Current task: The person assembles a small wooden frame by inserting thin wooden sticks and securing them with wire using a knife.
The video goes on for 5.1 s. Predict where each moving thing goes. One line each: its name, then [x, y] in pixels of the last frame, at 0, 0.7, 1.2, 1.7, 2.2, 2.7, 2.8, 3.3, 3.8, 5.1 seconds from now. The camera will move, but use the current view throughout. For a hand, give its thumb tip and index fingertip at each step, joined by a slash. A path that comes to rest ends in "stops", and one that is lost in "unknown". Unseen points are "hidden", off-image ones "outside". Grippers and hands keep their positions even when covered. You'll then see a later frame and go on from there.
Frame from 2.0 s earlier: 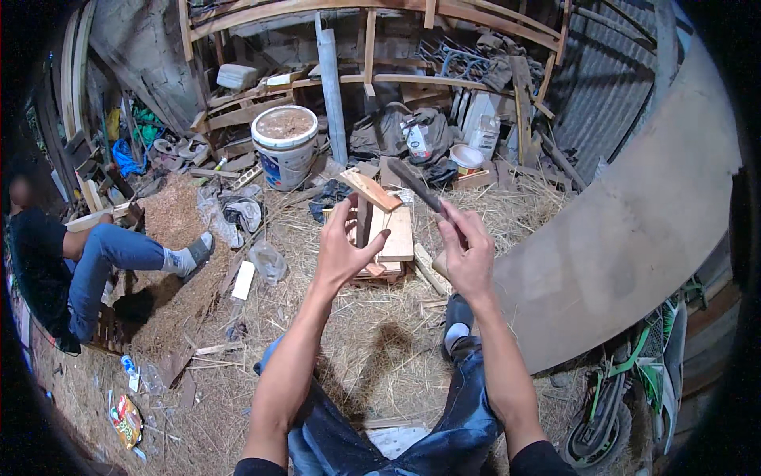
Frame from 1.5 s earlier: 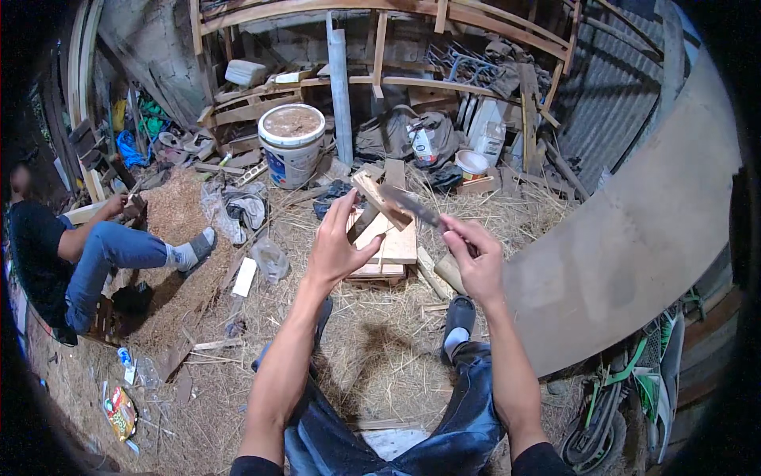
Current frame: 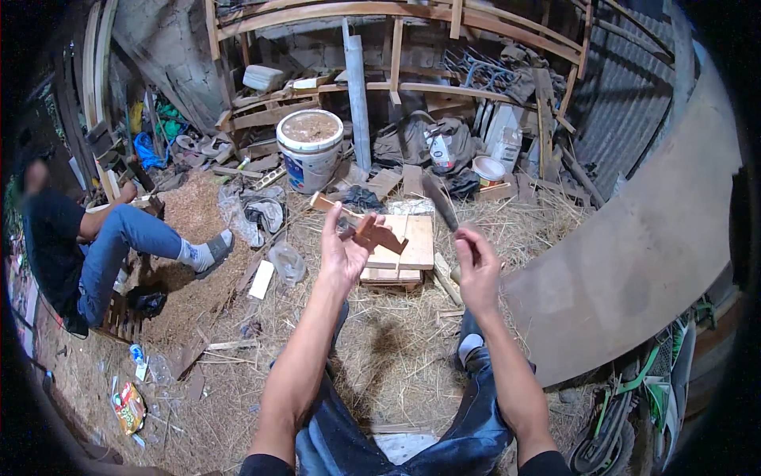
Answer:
small wooden frame with two end pieces: [360, 225] [362, 229] [360, 230] [365, 230] [364, 228] [362, 232] [364, 233] [378, 221] [415, 220] [391, 235]
knife with dark handle: [446, 211] [420, 219] [411, 224] [413, 222] [420, 223] [428, 225] [430, 227] [440, 226] [482, 222] [490, 243]
left hand: [337, 202]/[366, 213] [339, 207]/[367, 219] [337, 212]/[366, 221] [342, 214]/[367, 224] [343, 210]/[362, 217] [344, 212]/[362, 219] [351, 213]/[361, 218] [388, 227]/[365, 193] [381, 255]/[377, 212] [347, 207]/[358, 213]
right hand: [460, 240]/[459, 232] [435, 248]/[436, 246] [417, 261]/[416, 257] [407, 262]/[407, 258] [427, 255]/[417, 257] [430, 251]/[414, 257] [429, 249]/[416, 254] [434, 242]/[424, 246] [463, 235]/[458, 238] [498, 231]/[488, 220]

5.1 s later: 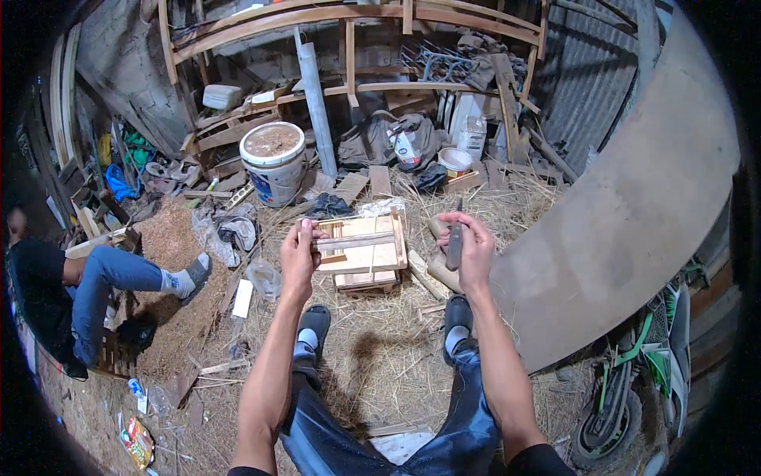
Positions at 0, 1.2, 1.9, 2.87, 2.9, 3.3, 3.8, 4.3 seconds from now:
small wooden frame with two end pieces: [354, 242] [364, 261] [376, 255] [372, 268] [373, 267] [384, 254] [371, 255] [376, 255]
knife with dark handle: [455, 238] [383, 246] [385, 233] [388, 256] [388, 254] [403, 250] [387, 245] [383, 239]
left hand: [307, 220]/[319, 224] [381, 260]/[369, 242] [382, 262]/[373, 237] [386, 277]/[384, 261] [387, 275]/[385, 257] [392, 264]/[382, 243] [383, 256]/[371, 238] [386, 253]/[374, 243]
right hand: [461, 224]/[450, 214] [396, 254]/[388, 236] [393, 245]/[395, 231] [402, 263]/[393, 240] [402, 261]/[394, 240] [407, 244]/[401, 230] [399, 254]/[396, 228] [391, 250]/[391, 235]

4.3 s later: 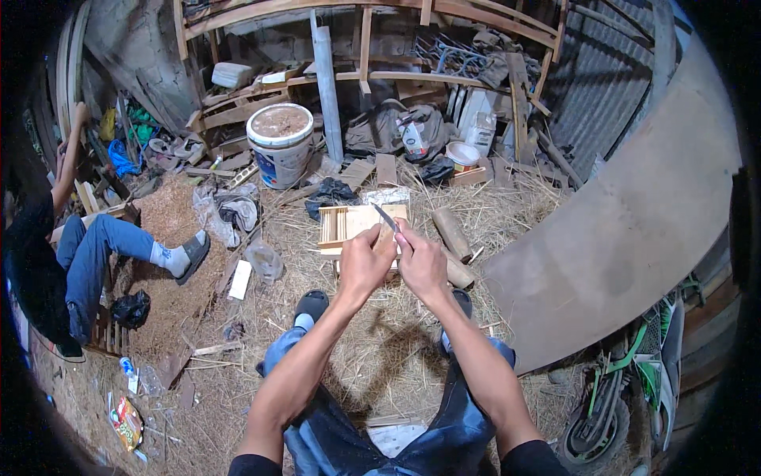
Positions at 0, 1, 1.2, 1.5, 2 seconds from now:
small wooden frame with two end pieces: [385, 242] [389, 255] [390, 254] [394, 255] [400, 256]
knife with dark handle: [394, 226] [405, 244] [403, 243] [410, 244] [413, 245]
left hand: [396, 240]/[384, 230] [407, 251]/[395, 243] [407, 252]/[397, 245] [414, 254]/[399, 245] [415, 256]/[403, 248]
right hand: [400, 237]/[401, 222] [414, 248]/[418, 247] [417, 244]/[420, 245] [425, 248]/[427, 249] [429, 244]/[432, 246]

